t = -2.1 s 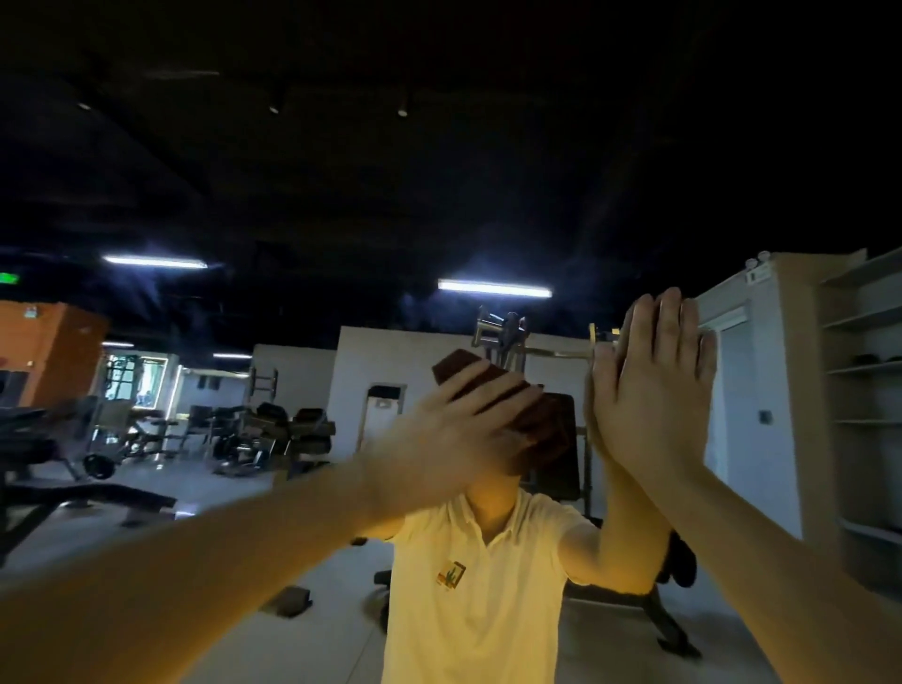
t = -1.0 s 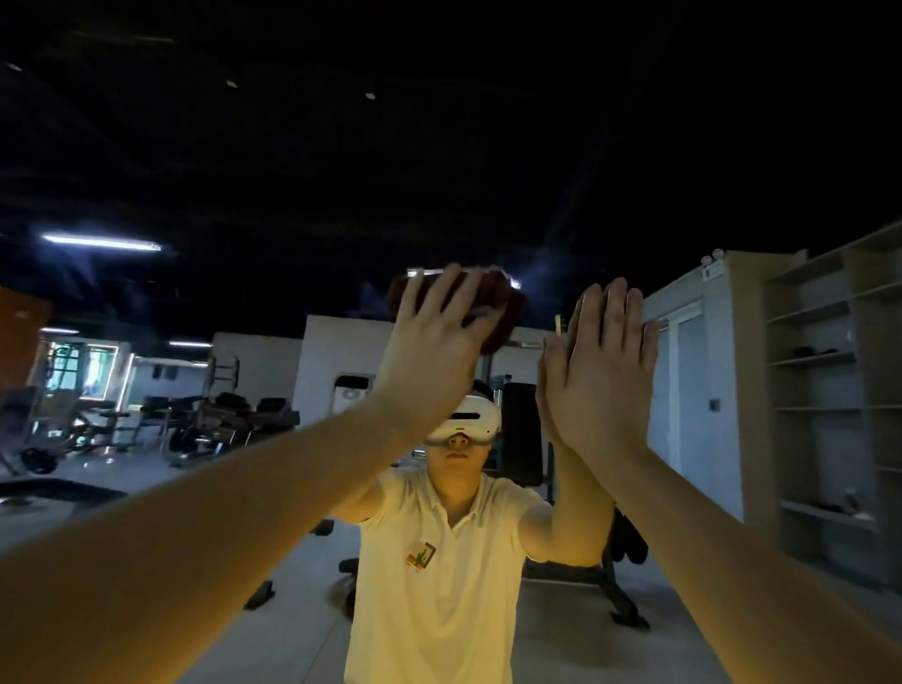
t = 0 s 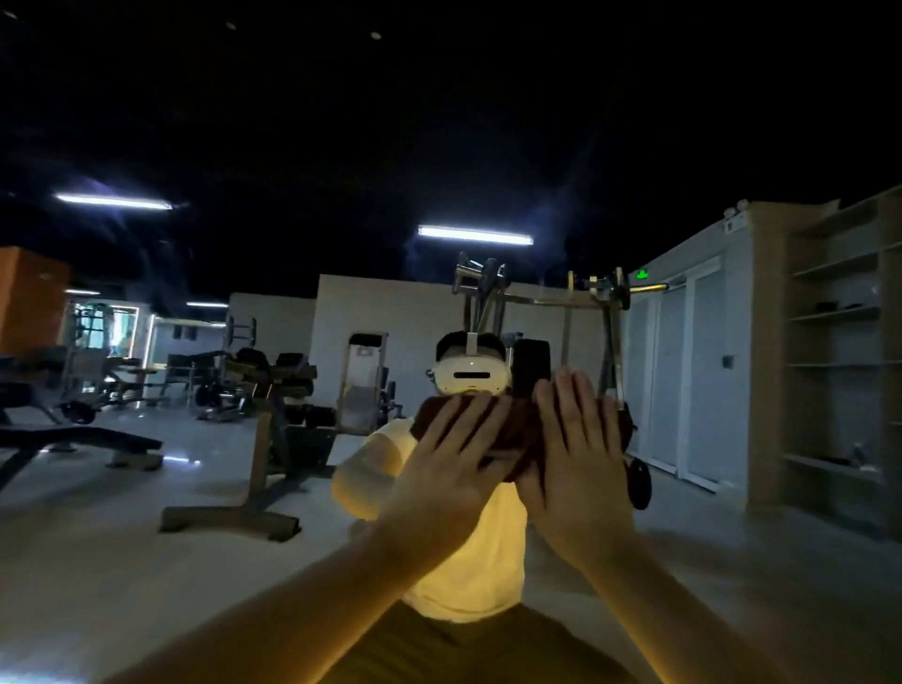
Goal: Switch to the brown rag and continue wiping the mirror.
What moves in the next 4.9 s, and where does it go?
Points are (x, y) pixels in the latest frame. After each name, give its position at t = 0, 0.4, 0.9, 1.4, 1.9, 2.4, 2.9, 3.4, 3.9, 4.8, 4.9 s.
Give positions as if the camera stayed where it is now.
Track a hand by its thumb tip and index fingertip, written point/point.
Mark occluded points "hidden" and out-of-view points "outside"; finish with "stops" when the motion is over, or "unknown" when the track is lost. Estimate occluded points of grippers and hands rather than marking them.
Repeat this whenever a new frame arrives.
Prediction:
dark brown rag: (476, 429) (313, 431) (434, 590) (380, 637) outside outside (577, 501) (565, 316) (607, 313) (669, 178) (710, 243)
left hand: (479, 473)/(512, 443) (325, 465)/(313, 422) (432, 653)/(470, 593) outside/(392, 619) outside outside (576, 532)/(583, 478) (557, 350)/(565, 293) (578, 348)/(603, 304) (664, 216)/(671, 157) (688, 267)/(711, 226)
right hand: (526, 442)/(550, 382) (527, 441)/(550, 379) (558, 622)/(578, 551) (572, 633)/(587, 562) (662, 657)/(672, 575) (683, 604)/(707, 534) (676, 608)/(707, 537) (701, 448)/(715, 384) (739, 295)/(753, 243) (731, 251)/(752, 201) (734, 260)/(756, 207)

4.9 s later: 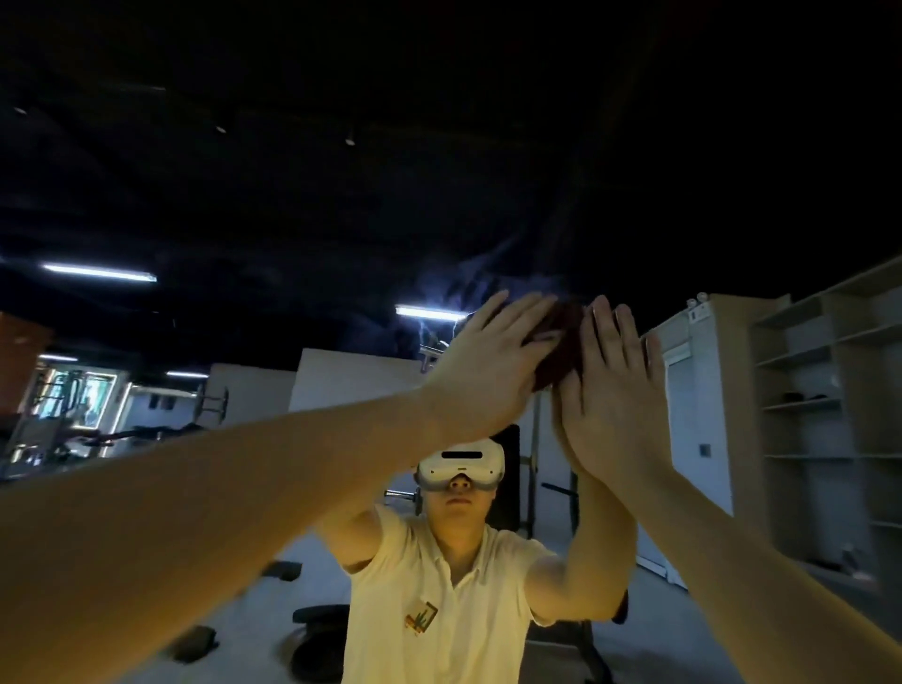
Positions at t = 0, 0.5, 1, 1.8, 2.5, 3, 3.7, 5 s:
dark brown rag: (550, 343) (515, 245) (416, 236) (405, 380) (521, 253) (542, 262) (613, 248) (662, 367)
left hand: (529, 367)/(552, 325) (505, 271)/(517, 226) (409, 257)/(413, 212) (404, 431)/(422, 390) (522, 274)/(525, 235) (526, 293)/(541, 253) (614, 267)/(603, 237) (634, 410)/(656, 357)
right hand: (573, 361)/(593, 308) (574, 369)/(589, 321) (574, 370)/(592, 322) (577, 370)/(595, 322) (734, 382)/(755, 334) (725, 395)/(757, 347) (734, 401)/(747, 351) (739, 411)/(749, 357)

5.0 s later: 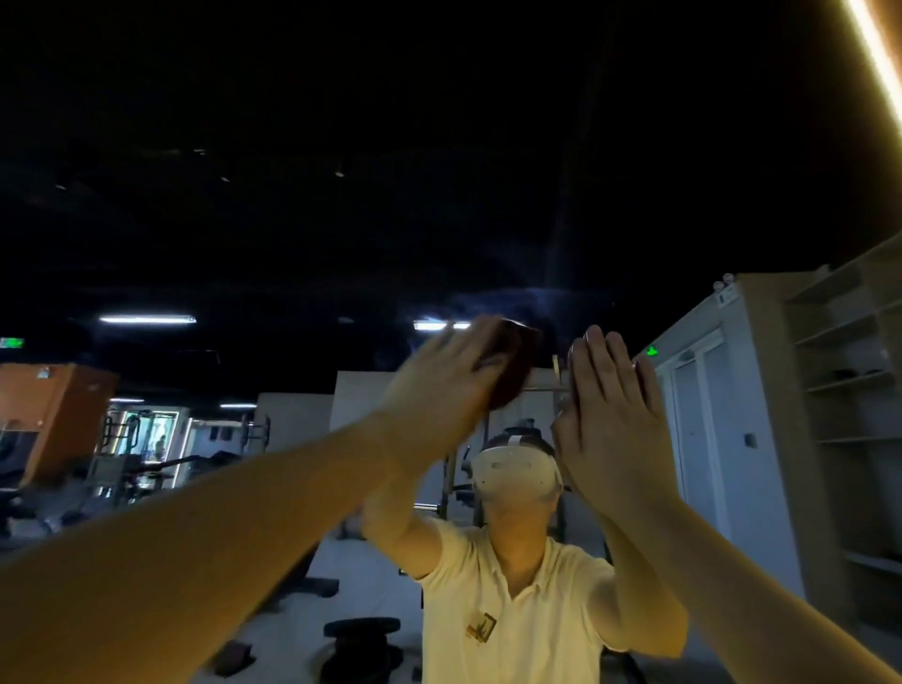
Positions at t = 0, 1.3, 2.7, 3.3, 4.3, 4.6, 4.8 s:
dark brown rag: (505, 360) (501, 432) outside outside outside outside outside
left hand: (480, 403)/(499, 350) (527, 459)/(525, 412) outside outside outside outside outside
right hand: (571, 395)/(587, 342) (570, 395)/(588, 341) outside outside outside outside outside

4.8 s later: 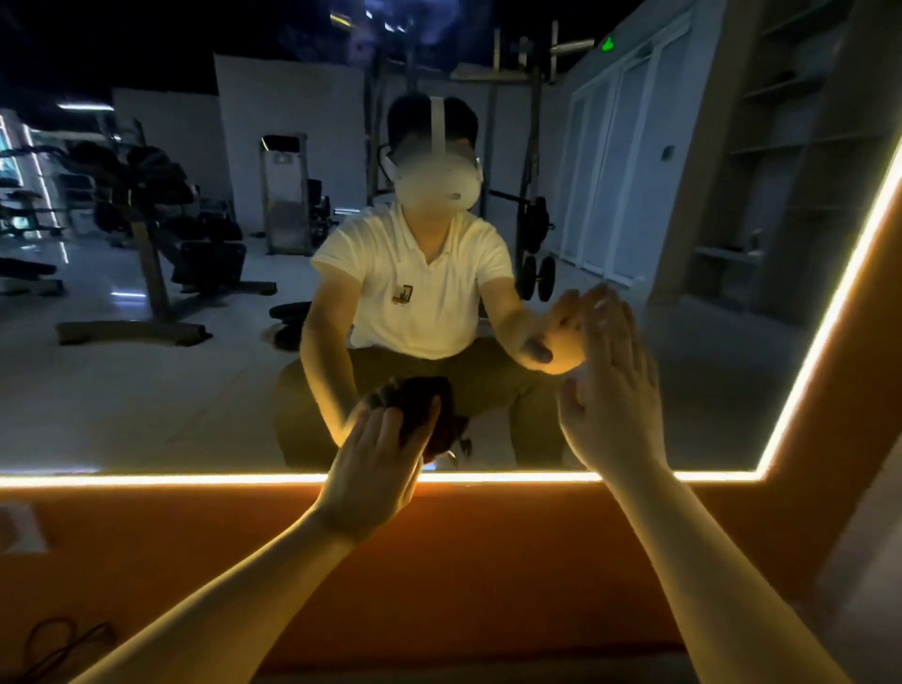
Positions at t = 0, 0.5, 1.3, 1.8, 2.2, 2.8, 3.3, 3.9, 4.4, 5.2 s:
dark brown rag: (423, 413) (558, 426) (583, 343) (565, 185) (508, 68) outside outside outside outside outside
left hand: (416, 442)/(423, 396) (543, 451)/(576, 419) (560, 374)/(584, 346) (556, 222)/(570, 142) (489, 107)/(510, 16) (592, 19)/outside outside outside outside outside
right hand: (567, 370)/(597, 292) (632, 362)/(673, 290) (643, 286)/(674, 222) (671, 158)/(694, 92) (676, 97)/(690, 35) outside outside outside outside outside

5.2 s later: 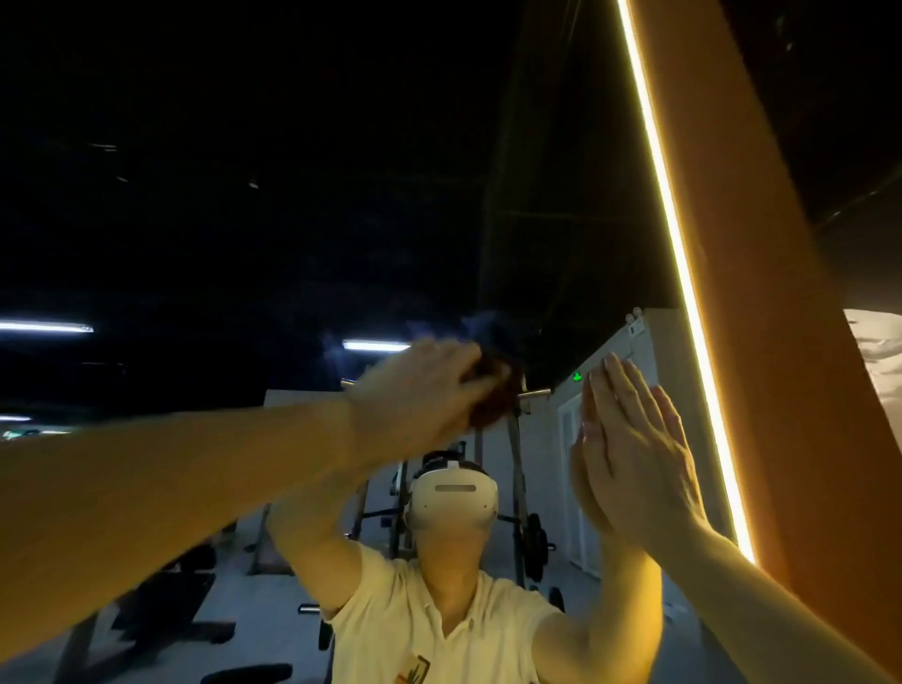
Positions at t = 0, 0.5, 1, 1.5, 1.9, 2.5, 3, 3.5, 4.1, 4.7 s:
dark brown rag: (483, 388) (562, 419) (597, 362) (263, 317) (569, 381) (467, 336) (474, 427) (455, 414) (613, 326) (660, 349)
left hand: (476, 422)/(509, 367) (544, 452)/(565, 401) (601, 391)/(599, 343) (287, 329)/(261, 299) (569, 413)/(565, 360) (481, 353)/(461, 315) (489, 450)/(458, 366) (474, 457)/(457, 356) (453, 457)/(430, 392) (432, 486)/(410, 417)
right hand: (590, 422)/(595, 370) (622, 420)/(610, 376) (621, 420)/(611, 377) (578, 432)/(601, 382) (590, 429)/(608, 381) (580, 435)/(598, 385) (495, 458)/(493, 401) (445, 436)/(453, 370) (603, 336)/(627, 309) (650, 353)/(673, 325)

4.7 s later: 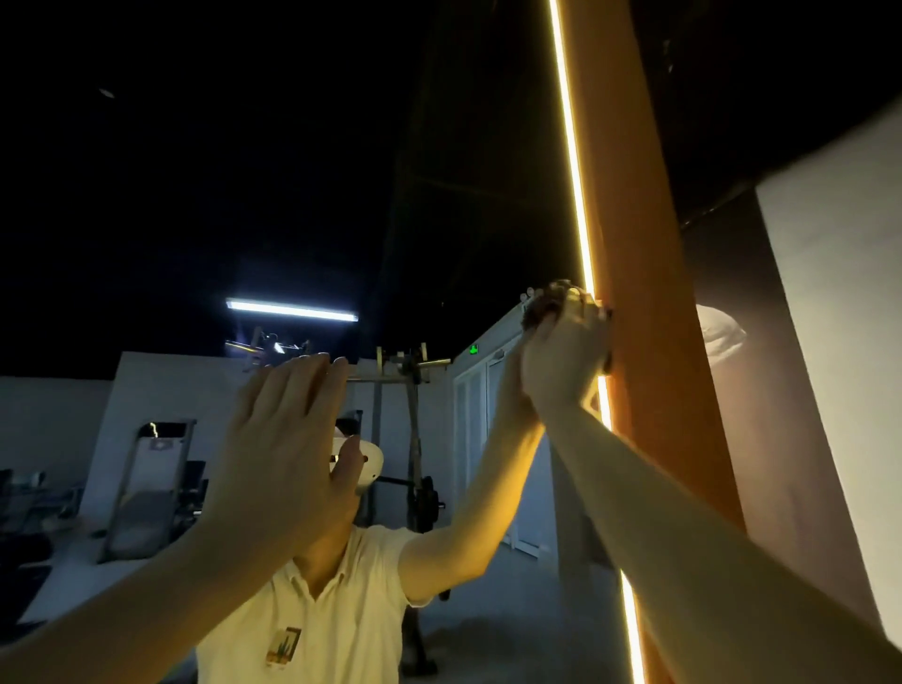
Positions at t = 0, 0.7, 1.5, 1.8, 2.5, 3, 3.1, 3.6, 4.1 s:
dark brown rag: (564, 316) (278, 342) (388, 349) (304, 423) (419, 513) (570, 550) (602, 575) outside outside
left hand: (352, 437)/(329, 369) (220, 443)/(202, 388) (191, 543)/(181, 491) (204, 568)/(177, 510) (213, 671)/(195, 581) outside/(204, 663) outside/(217, 669) outside outside
right hand: (555, 318)/(575, 295) (255, 373)/(256, 320) (394, 367)/(384, 322) (260, 452)/(269, 395) (377, 530)/(408, 468) (566, 588)/(565, 533) (602, 608)/(611, 553) outside outside

